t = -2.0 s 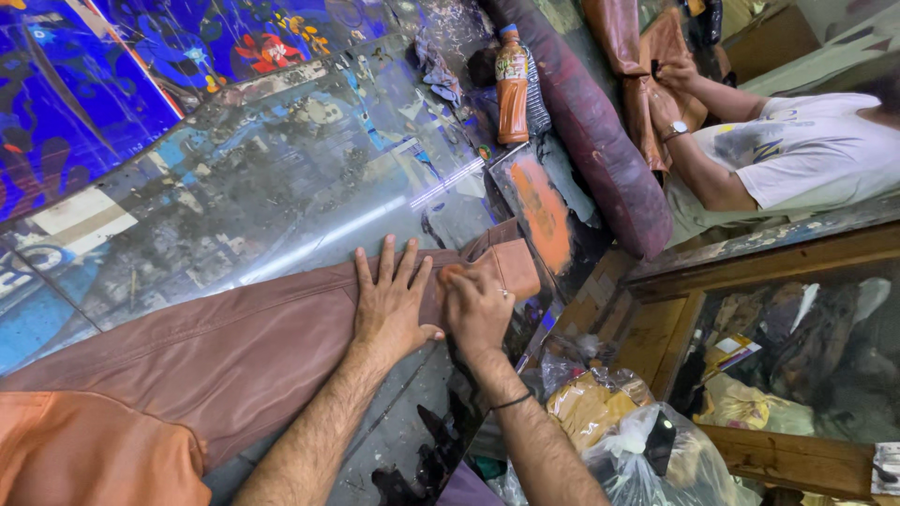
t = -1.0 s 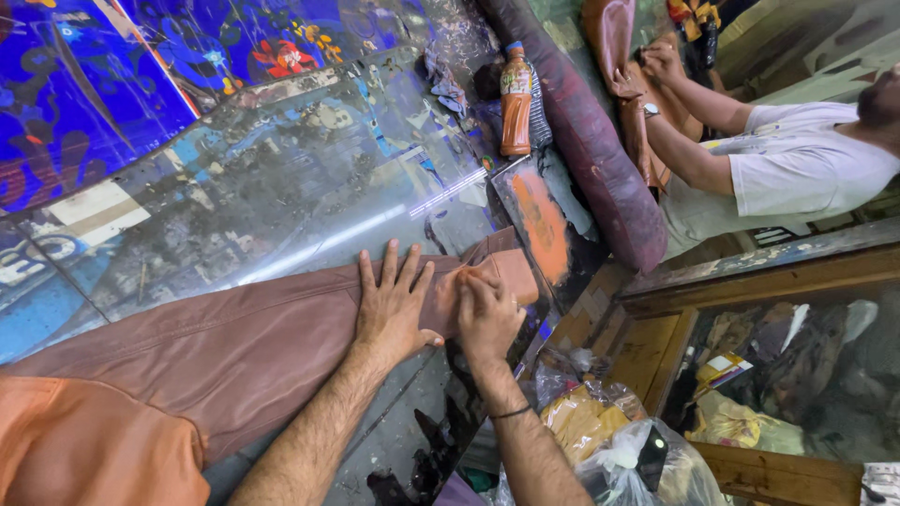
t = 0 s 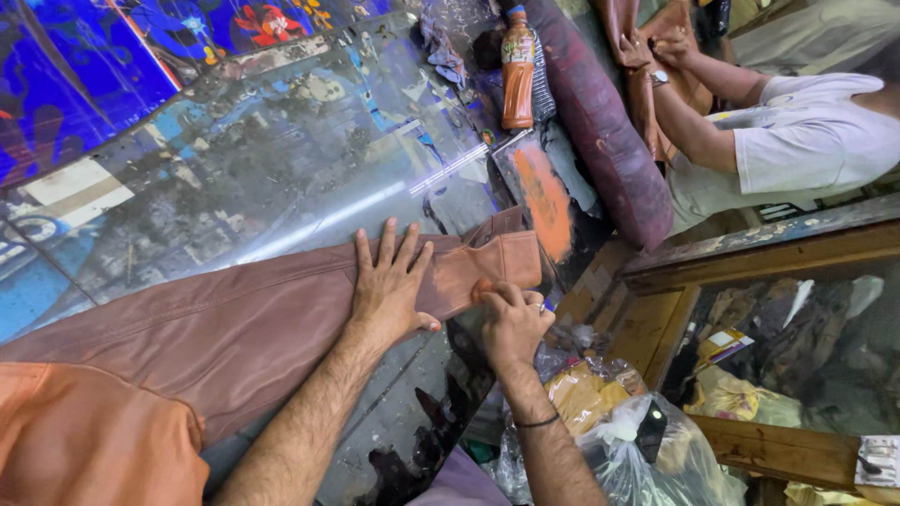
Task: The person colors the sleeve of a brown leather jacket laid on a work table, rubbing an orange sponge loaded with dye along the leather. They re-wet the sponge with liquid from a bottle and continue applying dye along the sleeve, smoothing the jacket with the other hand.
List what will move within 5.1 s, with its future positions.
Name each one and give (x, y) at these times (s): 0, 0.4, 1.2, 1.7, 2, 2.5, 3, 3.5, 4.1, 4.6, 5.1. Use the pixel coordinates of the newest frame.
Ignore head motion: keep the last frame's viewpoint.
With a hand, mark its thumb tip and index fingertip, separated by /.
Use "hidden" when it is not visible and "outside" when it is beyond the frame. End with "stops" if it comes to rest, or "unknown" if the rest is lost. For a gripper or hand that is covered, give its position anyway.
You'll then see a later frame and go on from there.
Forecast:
orange sponge: (482, 291) (449, 284) (541, 200) (529, 170) (532, 184) (517, 166) (519, 163) (535, 156) (524, 152) (574, 269) (495, 332)
brown leather jacket: (211, 358) (211, 358) (211, 358) (211, 358) (211, 358) (211, 358) (211, 358) (211, 358) (211, 358) (211, 358) (196, 336)
left hand: (436, 329)/(427, 244) (432, 333)/(422, 245) (432, 336)/(425, 245) (434, 339)/(422, 247) (433, 337)/(423, 246) (433, 337)/(423, 246) (432, 337)/(423, 246) (434, 337)/(424, 246) (429, 333)/(419, 244) (428, 328)/(417, 243) (420, 287)/(433, 235)
right hand: (487, 316)/(475, 301) (464, 305)/(454, 289) (544, 204)/(541, 195) (528, 179)/(530, 172) (535, 190)/(529, 186) (520, 177)/(512, 170) (519, 172)/(517, 167) (541, 164)/(537, 148) (534, 156)/(529, 144) (593, 276)/(588, 257) (509, 337)/(509, 317)

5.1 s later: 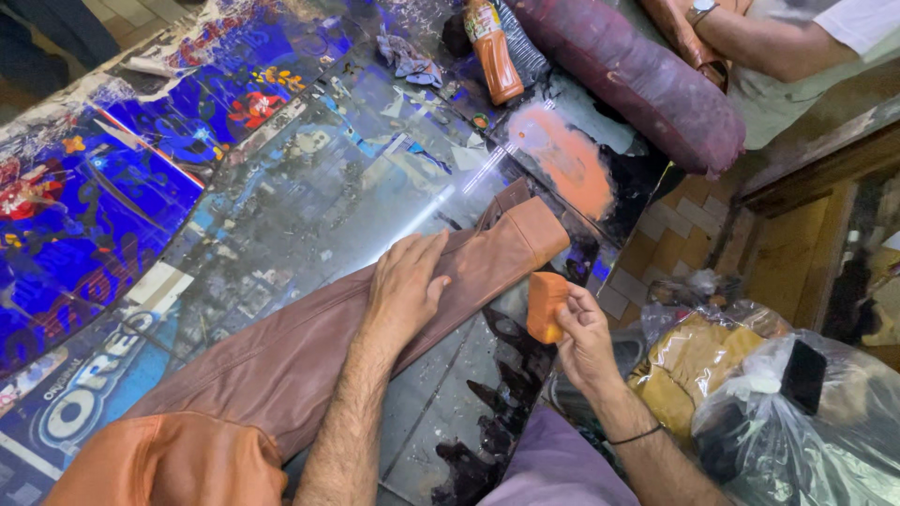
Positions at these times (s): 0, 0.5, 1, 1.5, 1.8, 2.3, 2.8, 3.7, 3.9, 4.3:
orange sponge: (547, 306) (449, 300) (441, 281) (472, 291) (461, 291) (423, 319) (424, 337) (435, 331) (428, 330) (431, 295)
brown leather jacket: (281, 372) (268, 380) (265, 395) stops
left hand: (446, 284)/(441, 233) (433, 346)/(398, 268) (435, 350)/(393, 268) (436, 351)/(394, 270) (430, 358)/(404, 275) (428, 371)/(396, 272) stops
right hand: (561, 308)/(558, 287) (472, 316)/(454, 309) (462, 302)/(455, 288) (490, 307)/(476, 305) (477, 315)/(463, 301) (445, 326)/(433, 324) (448, 344)/(439, 344) (457, 346)/(433, 340) (457, 346)/(437, 336) (446, 319)/(432, 304)

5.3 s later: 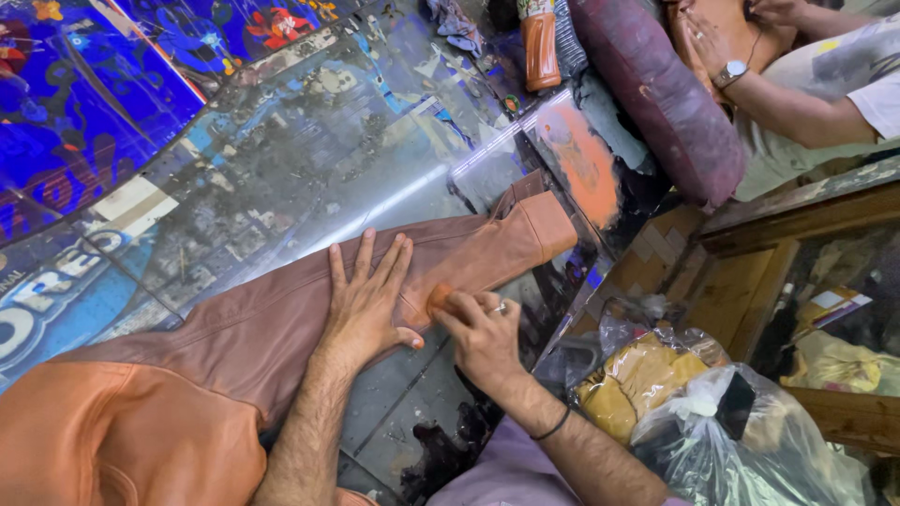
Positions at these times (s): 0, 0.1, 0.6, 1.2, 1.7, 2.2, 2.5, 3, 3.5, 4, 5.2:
orange sponge: (440, 299) (457, 291) (497, 270) (465, 273) (522, 251) (500, 252) (468, 264) (495, 254) (465, 247) (448, 247) (509, 253)
left hand: (421, 350)/(407, 238) (421, 349)/(407, 240) (423, 347)/(410, 239) (423, 351)/(413, 240) (424, 353)/(416, 242) (424, 354)/(415, 242) (425, 350)/(415, 237) (447, 225)/(446, 204) (459, 223)/(461, 196) (452, 220)/(442, 195) (454, 217)/(443, 193)
right hand: (467, 320)/(450, 302) (468, 317)/(450, 300) (508, 294)/(492, 279) (481, 297)/(468, 278) (531, 275)/(520, 257) (498, 267)/(497, 250) (476, 286)/(465, 267) (494, 267)/(503, 251) (461, 264)/(462, 251) (455, 261)/(451, 246) (503, 264)/(509, 252)

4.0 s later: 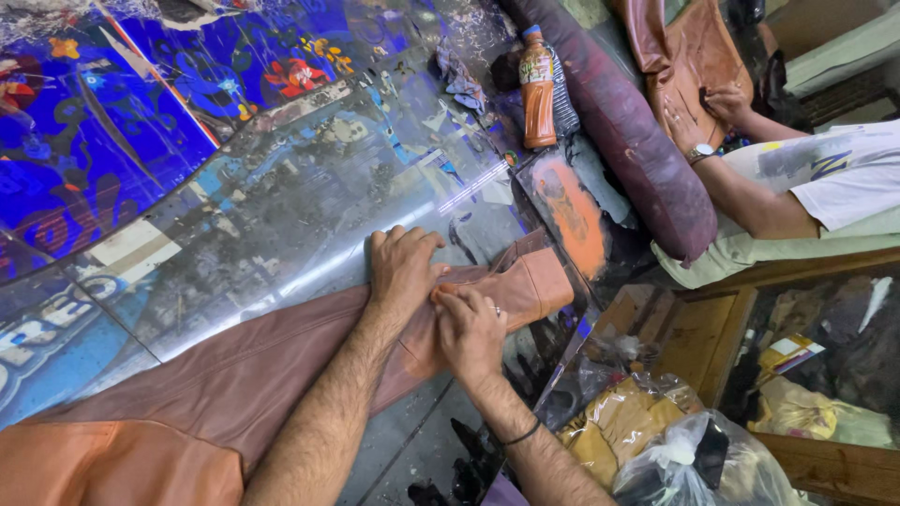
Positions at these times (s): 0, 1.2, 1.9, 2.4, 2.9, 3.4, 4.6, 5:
orange sponge: (443, 295) (504, 304) (481, 284) (443, 286) (436, 285) (468, 276) (388, 301) (393, 299)
left hand: (449, 269)/(440, 244) (451, 266)/(441, 242) (430, 285)/(435, 246) (421, 271)/(409, 202) (422, 271)/(409, 203) (422, 271)/(408, 203) (394, 283)/(387, 191) (394, 281)/(386, 189)
right hand: (450, 309)/(447, 294) (497, 314)/(504, 302) (478, 298)/(483, 285) (438, 299)/(438, 287) (433, 297)/(436, 284) (460, 293)/(464, 281) (393, 312)/(393, 296) (399, 305)/(400, 293)

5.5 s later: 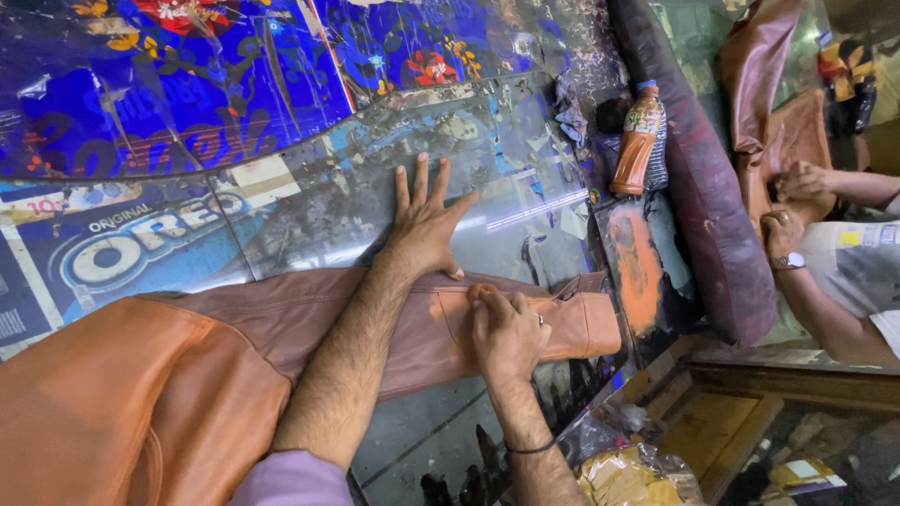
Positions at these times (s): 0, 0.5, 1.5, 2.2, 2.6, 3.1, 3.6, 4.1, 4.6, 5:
orange sponge: (481, 294) (482, 295) (482, 298) (531, 295) (530, 300) (478, 292) (444, 329) (457, 361) (476, 315) (458, 313)
right hand: (480, 304)/(482, 295) (480, 311)/(479, 295) (475, 310)/(478, 296) (523, 316)/(525, 301) (534, 315)/(534, 305) (479, 319)/(468, 304) (463, 351)/(448, 343) (487, 373)/(465, 364) (472, 340)/(465, 325) (467, 328)/(459, 314)

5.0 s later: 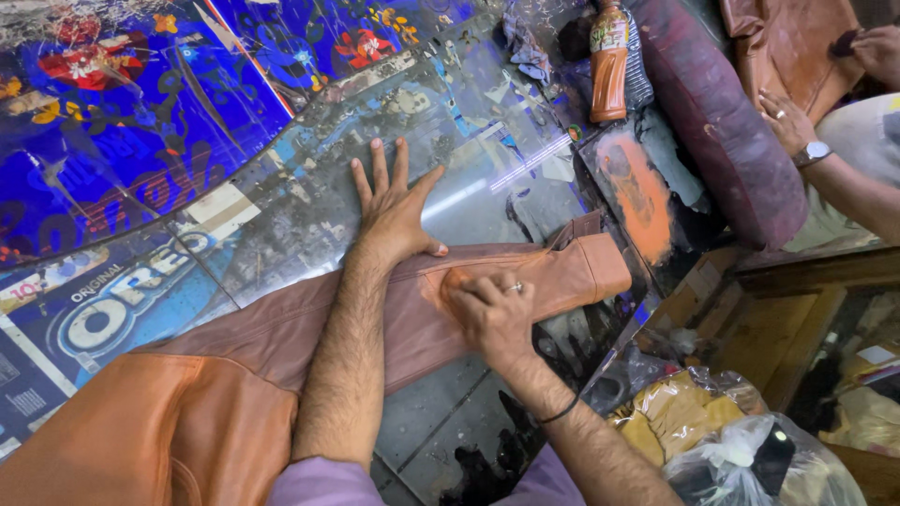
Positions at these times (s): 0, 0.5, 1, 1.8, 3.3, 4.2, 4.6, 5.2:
orange sponge: (456, 285) (454, 319) (461, 267) (438, 264) (443, 264) (455, 257) (467, 259) (471, 259)
right hand: (468, 298)/(457, 286) (481, 333)/(467, 320) (464, 292)/(457, 281) (444, 286)/(437, 267) (453, 282)/(451, 265) (454, 281)/(455, 262) stops

